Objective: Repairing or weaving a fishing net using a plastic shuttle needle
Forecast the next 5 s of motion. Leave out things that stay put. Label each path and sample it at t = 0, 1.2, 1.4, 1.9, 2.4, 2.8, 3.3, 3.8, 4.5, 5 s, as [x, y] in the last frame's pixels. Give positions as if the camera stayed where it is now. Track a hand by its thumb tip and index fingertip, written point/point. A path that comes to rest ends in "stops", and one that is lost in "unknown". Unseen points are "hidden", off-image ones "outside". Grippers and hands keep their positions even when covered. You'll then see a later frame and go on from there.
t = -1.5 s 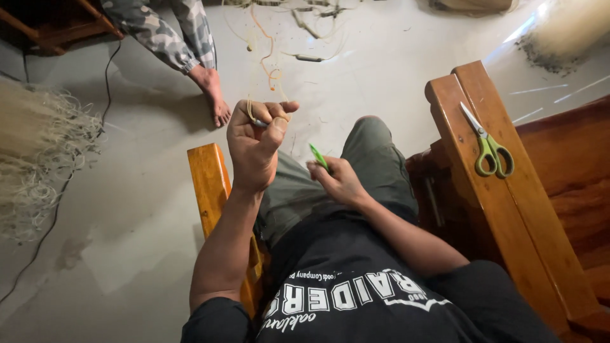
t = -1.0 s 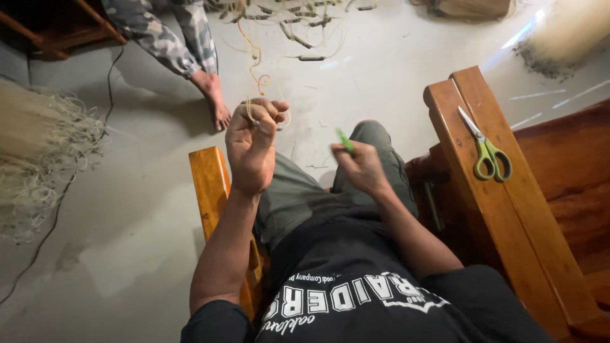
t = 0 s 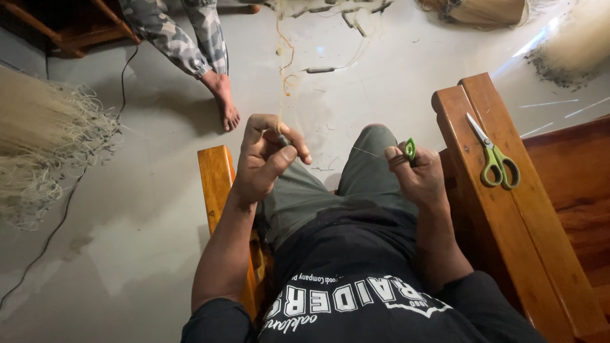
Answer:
green plastic shuttle needle: [409, 151] [398, 231] [351, 284] [320, 102] [271, 129] [520, 154] [370, 158] [369, 161] [373, 152] [332, 204]
fishing net cord with metal sinker: [283, 139] [279, 124] [280, 128] [257, 126] [262, 121] [267, 114] [262, 114] [263, 114] [257, 119] [255, 122]
left hand: [293, 151]/[282, 133] [294, 130]/[276, 116] [307, 137]/[276, 116] [245, 116]/[243, 120] [268, 124]/[260, 120] [274, 124]/[255, 110] [273, 118]/[248, 109] [263, 101]/[261, 94] [269, 124]/[252, 122] [278, 116]/[253, 122]
right hand: [388, 149]/[391, 172] [379, 229]/[398, 228] [350, 272]/[362, 257] [314, 100]/[315, 88] [271, 135]/[272, 100] [517, 155]/[516, 154] [362, 173]/[355, 182] [356, 173]/[352, 185] [360, 163]/[357, 178] [325, 213]/[333, 220]

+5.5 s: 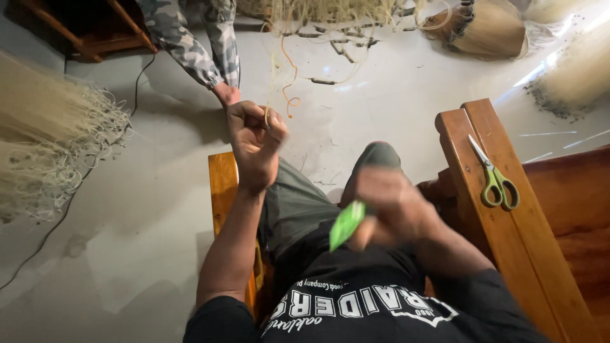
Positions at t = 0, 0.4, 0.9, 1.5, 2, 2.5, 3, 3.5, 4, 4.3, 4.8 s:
green plastic shuttle needle: [348, 224] [309, 112] [278, 141] [384, 147] [374, 233] [429, 184] [435, 184] [411, 192] [421, 191] [441, 191] [418, 212]
fishing net cord with metal sinker: [267, 118] [265, 127] [268, 124] [280, 132] [284, 125] [314, 138] [326, 129] [347, 112] [370, 97] [358, 107] [388, 94]
left hand: [284, 123]/[258, 115] [258, 117]/[255, 120] [278, 124]/[271, 121] [269, 115]/[264, 115] [301, 122]/[279, 125] [310, 127]/[293, 121] [327, 125]/[306, 111] [366, 118]/[350, 93] [365, 90]/[360, 93] [374, 120]/[351, 106] [404, 97]/[385, 95]
right hand: [344, 224]/[339, 201] [318, 109]/[316, 97] [288, 135]/[280, 117] [374, 168]/[374, 146] [348, 224]/[341, 224] [409, 182]/[402, 181] [415, 179]/[410, 178] [396, 191]/[393, 191] [408, 190]/[402, 191] [421, 188]/[415, 186] [400, 205]/[393, 205]

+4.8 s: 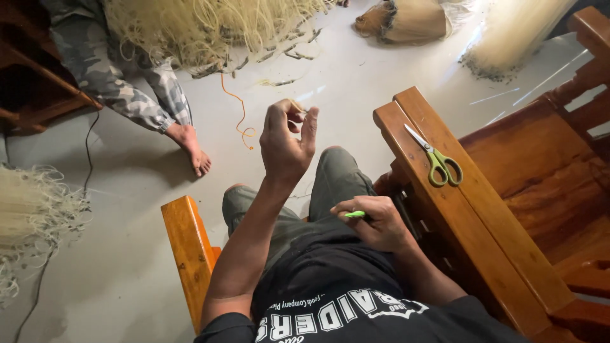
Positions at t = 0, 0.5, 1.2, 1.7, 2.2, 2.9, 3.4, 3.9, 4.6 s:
green plastic shuttle needle: [356, 214] [375, 171] [362, 175] [316, 206] [295, 135] [347, 226] [293, 188] [291, 159] [297, 215]
fishing net cord with metal sinker: [301, 111] [282, 129] [269, 157] [250, 163] [279, 168] [253, 157] [247, 160] stops
left hand: [317, 110]/[298, 112] [276, 130]/[267, 122] [263, 159]/[248, 157] [280, 174]/[237, 160] [298, 208]/[270, 168] [285, 164]/[246, 160] [274, 165]/[232, 163] [268, 165]/[230, 165] [257, 161]/[233, 169]
right hand: [339, 213]/[333, 214] [357, 173]/[351, 174] [345, 180]/[342, 183] [331, 206]/[317, 216] [294, 153]/[301, 127] [338, 217]/[328, 214] [297, 191]/[287, 191] [297, 172]/[289, 159] [301, 219]/[300, 219]

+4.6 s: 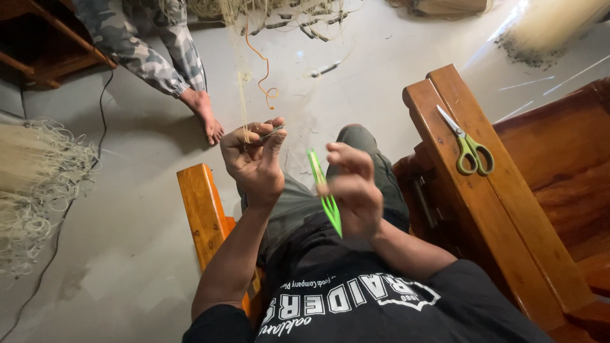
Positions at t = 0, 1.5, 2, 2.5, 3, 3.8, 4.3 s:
green plastic shuttle needle: [325, 192] [343, 202] [348, 214] [343, 224] [285, 257] [330, 89] [267, 140]
fishing net cord with metal sinker: [270, 132] [268, 129] [266, 128] [261, 130] [278, 136] [257, 127] [254, 131]
left hand: [282, 131]/[257, 139] [283, 130]/[250, 119] [279, 131]/[267, 125] [279, 131]/[268, 127] [293, 134]/[277, 124] [273, 133]/[259, 115] [283, 142]/[261, 118]
right hand: [329, 196]/[327, 197] [336, 205]/[324, 199] [334, 215]/[323, 211] [328, 224]/[318, 225] [288, 246]/[267, 223] [302, 108]/[306, 91] [271, 155]/[258, 130]

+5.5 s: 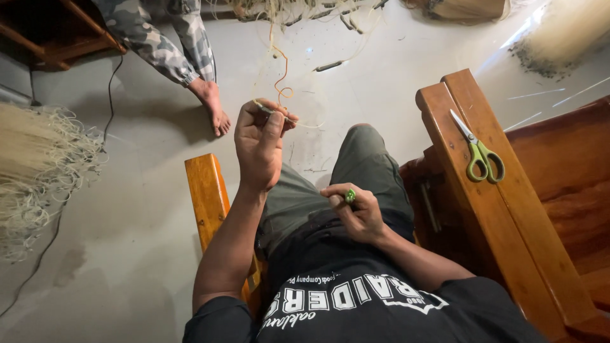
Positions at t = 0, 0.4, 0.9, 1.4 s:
green plastic shuttle needle: [350, 196] [375, 206] [347, 174] [333, 87]
fishing net cord with metal sinker: [272, 112] [268, 117] [232, 151] [214, 149]
left hand: [278, 113]/[273, 106] [284, 119]/[280, 116] [251, 155]/[237, 148] [235, 148]/[218, 145]
right hand: [333, 198]/[324, 194] [343, 200]/[338, 200] [331, 186]/[319, 182] [307, 80]/[290, 59]

